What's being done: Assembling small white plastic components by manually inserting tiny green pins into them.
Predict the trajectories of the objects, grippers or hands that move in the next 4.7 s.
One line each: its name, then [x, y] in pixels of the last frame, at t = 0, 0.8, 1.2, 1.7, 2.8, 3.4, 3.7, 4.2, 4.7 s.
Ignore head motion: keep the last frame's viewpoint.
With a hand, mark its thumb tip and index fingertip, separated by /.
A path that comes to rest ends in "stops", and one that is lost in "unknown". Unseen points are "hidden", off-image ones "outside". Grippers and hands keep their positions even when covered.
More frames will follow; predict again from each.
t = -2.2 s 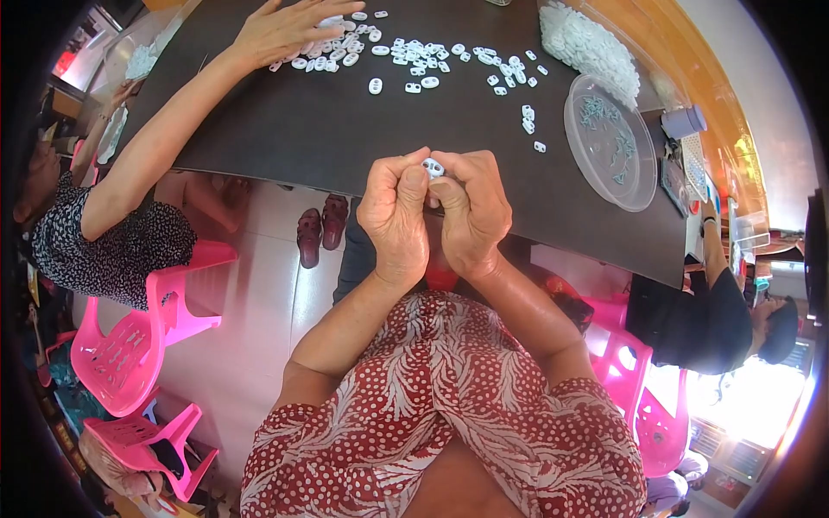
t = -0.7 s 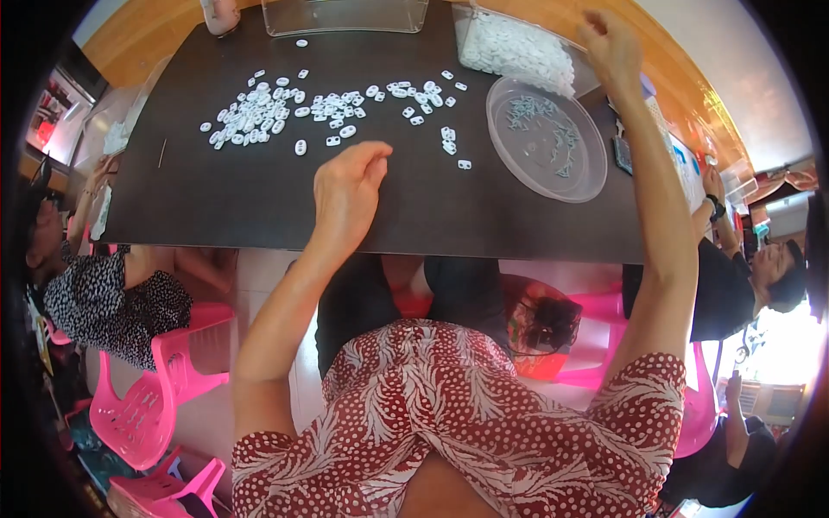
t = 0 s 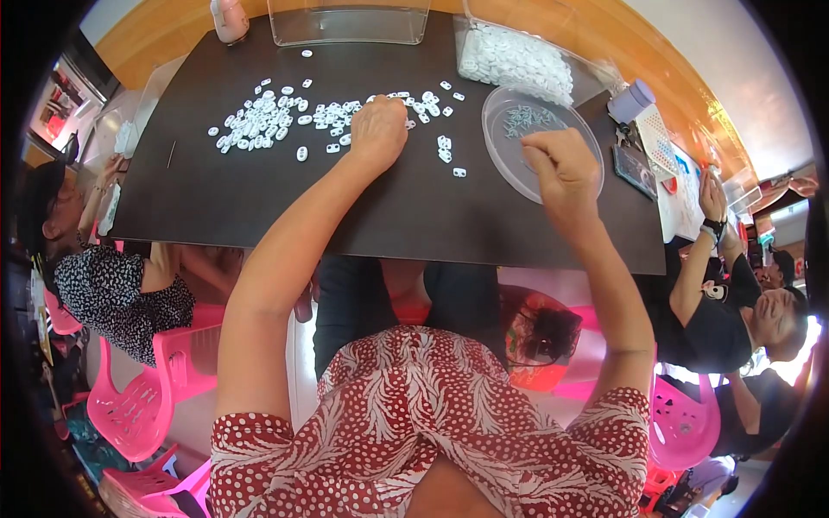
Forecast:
small white two-hole insert: hidden [432, 196] [426, 191] [408, 186] [410, 198] [403, 198] [412, 197] [432, 208] [445, 213]
left hand: [397, 117]/[395, 116] [431, 196]/[431, 198] [422, 187]/[422, 189] [403, 179]/[406, 183] [405, 191]/[408, 192] [398, 190]/[401, 191] [408, 188]/[411, 191] [431, 202]/[433, 205] [439, 210]/[444, 206]
right hand: [531, 151]/[530, 145] [445, 197]/[440, 199] [480, 196]/[480, 186] [388, 111]/[390, 91] [550, 163]/[551, 164] [563, 159]/[561, 155] [629, 221]/[630, 211] [447, 215]/[451, 207] [460, 215]/[463, 200]

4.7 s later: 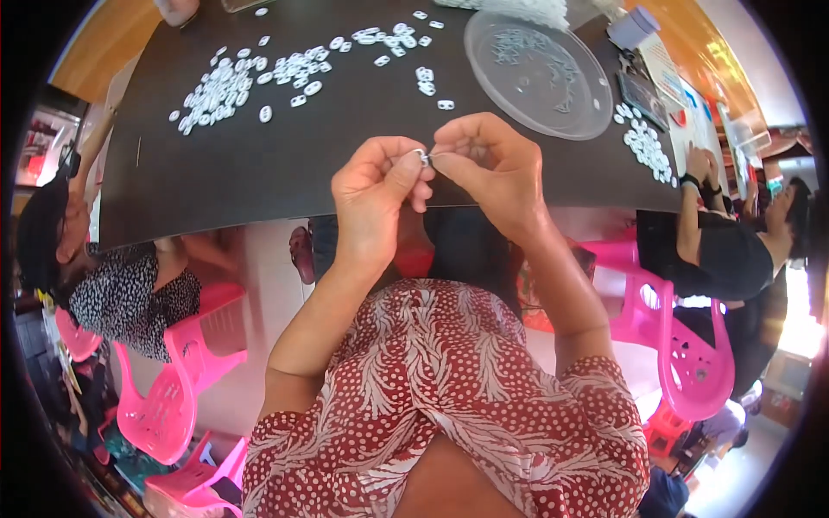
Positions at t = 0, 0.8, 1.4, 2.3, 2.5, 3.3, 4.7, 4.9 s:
small white two-hole insert: [422, 157] [400, 165] [386, 154] [348, 133] [348, 136] [346, 134] [354, 141] [348, 144]
white oval plastic shell: hidden hidden hidden hidden hidden [382, 95] [360, 140] [351, 147]
tiny green pin: [430, 157] [405, 162] [392, 154] [356, 131] [357, 134] [356, 131] hidden hidden
left hand: [414, 155]/[420, 149] [401, 168]/[402, 167] [381, 152]/[387, 150] [342, 131]/[349, 129] [341, 134]/[348, 132] [341, 134]/[348, 122] [350, 152]/[352, 133] [343, 150]/[346, 132]
right hand: [441, 157]/[442, 139] [416, 165]/[414, 152] [406, 156]/[403, 152] [427, 53]/[424, 50] [426, 31]/[427, 28] [388, 96]/[381, 89] [371, 144]/[363, 135] [366, 152]/[353, 138]

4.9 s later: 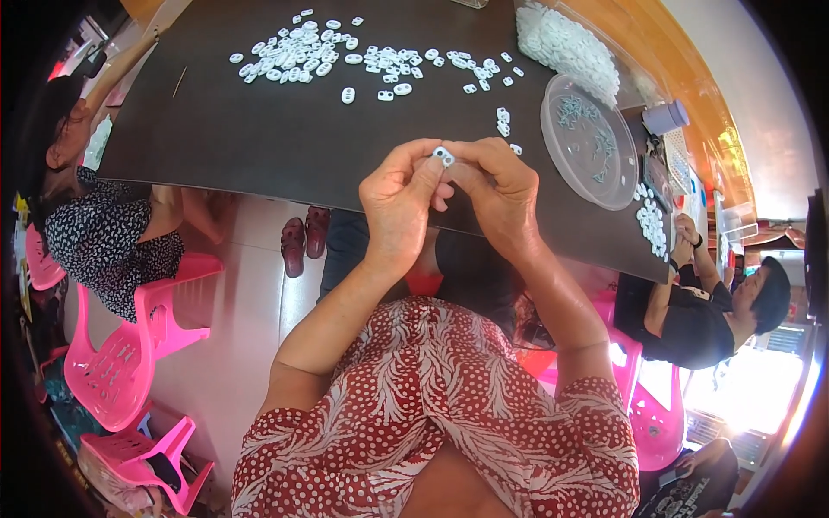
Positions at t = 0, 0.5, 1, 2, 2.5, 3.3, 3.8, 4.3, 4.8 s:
small white two-hole insert: [443, 155] [445, 158] [445, 168] [443, 174] [437, 173] [447, 172] hidden hidden hidden
white oval plastic shell: [446, 159] [446, 164] [445, 173] [443, 177] [437, 175] [447, 172] hidden hidden hidden
left hand: [437, 160]/[443, 144] [433, 158]/[440, 149] [435, 171]/[438, 156] [431, 175]/[434, 161] [422, 175]/[432, 164] [430, 172]/[440, 157] [433, 160]/[432, 140] [499, 108]/[498, 98] [478, 110]/[478, 105]
right hand: [457, 169]/[451, 152] [452, 176]/[451, 149] [449, 188]/[452, 161] [444, 189]/[451, 166] [433, 189]/[445, 166] [454, 180]/[465, 165] [663, 43]/[669, 32] [595, 120]/[593, 114] [593, 152]/[592, 145]

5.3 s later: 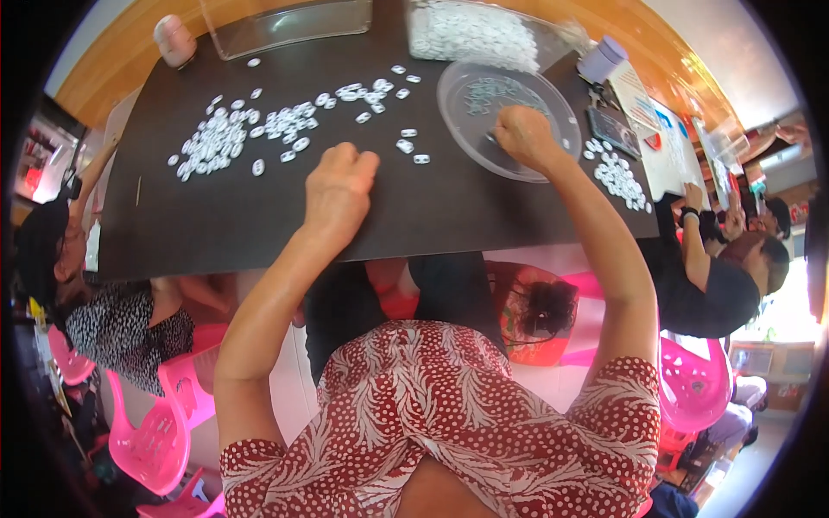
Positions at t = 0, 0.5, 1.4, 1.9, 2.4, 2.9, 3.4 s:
small white two-hole insert: hidden [372, 180] [366, 203] [361, 207] [357, 215] [360, 217] [358, 197]
left hand: [367, 172]/[372, 166] [370, 178]/[368, 173] [362, 202]/[366, 196] [357, 207]/[361, 200] [353, 215]/[357, 208] [359, 217]/[363, 215] [356, 197]/[362, 195]
right hand: [501, 126]/[507, 129] [477, 146]/[477, 140] [379, 208]/[372, 199] [379, 207]/[374, 194] [374, 214]/[369, 199] [367, 216]/[367, 208] [369, 198]/[366, 187]

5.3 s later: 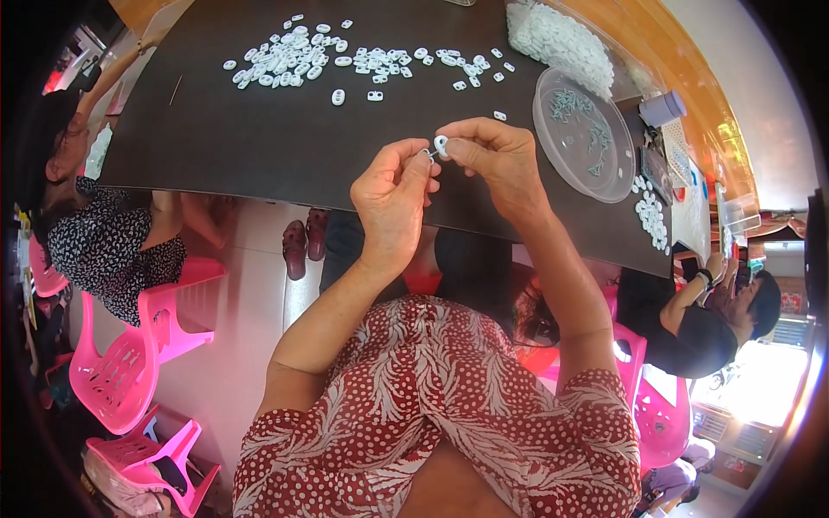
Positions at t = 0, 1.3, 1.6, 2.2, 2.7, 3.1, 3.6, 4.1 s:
small white two-hole insert: [427, 154] [433, 157] [444, 159] [473, 171] [466, 176] [464, 198] [496, 204] [514, 173]
white oval plastic shell: [442, 145] [437, 162] [450, 165] [484, 177] [477, 182] [474, 209] [515, 214] [532, 176]
left hand: [425, 155]/[429, 143] [423, 156]/[427, 145] [433, 162]/[436, 145] [464, 174]/[467, 155] [458, 178]/[461, 165] [454, 206]/[454, 189] [485, 212]/[485, 199] [504, 171]/[503, 173]
right hand: [450, 145]/[443, 134] [439, 179]/[441, 148] [451, 179]/[456, 153] [475, 190]/[480, 164] [462, 197]/[473, 166] [457, 214]/[470, 187] [483, 211]/[505, 193] [504, 179]/[517, 169]

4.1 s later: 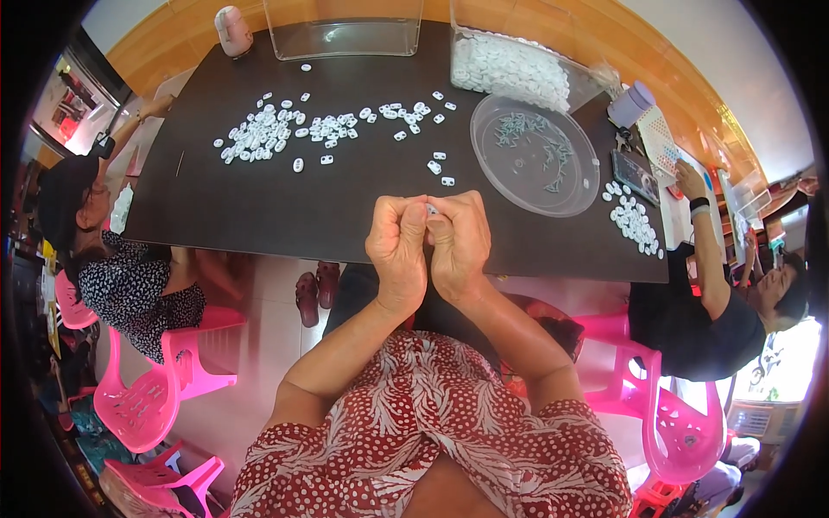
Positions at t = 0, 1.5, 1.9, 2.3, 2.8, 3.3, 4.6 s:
bunch of white oval shells: [632, 220] [632, 220] [632, 220] [632, 220] [632, 220] [632, 218] [592, 202]
bunch of small white inserts: [407, 115] [421, 140] [391, 139] [385, 146] stops
left hand: [415, 209]/[421, 210] [427, 162]/[428, 149] [439, 190]/[444, 178] [432, 217]/[452, 191] [498, 160]/[482, 174] [455, 173]/[457, 182] unknown
right hand: [427, 215]/[435, 204] [549, 51]/[547, 42] [536, 112]/[531, 103] [626, 194]/[627, 186] [668, 229]/[666, 229] [653, 215]/[651, 213] [608, 178]/[605, 168]

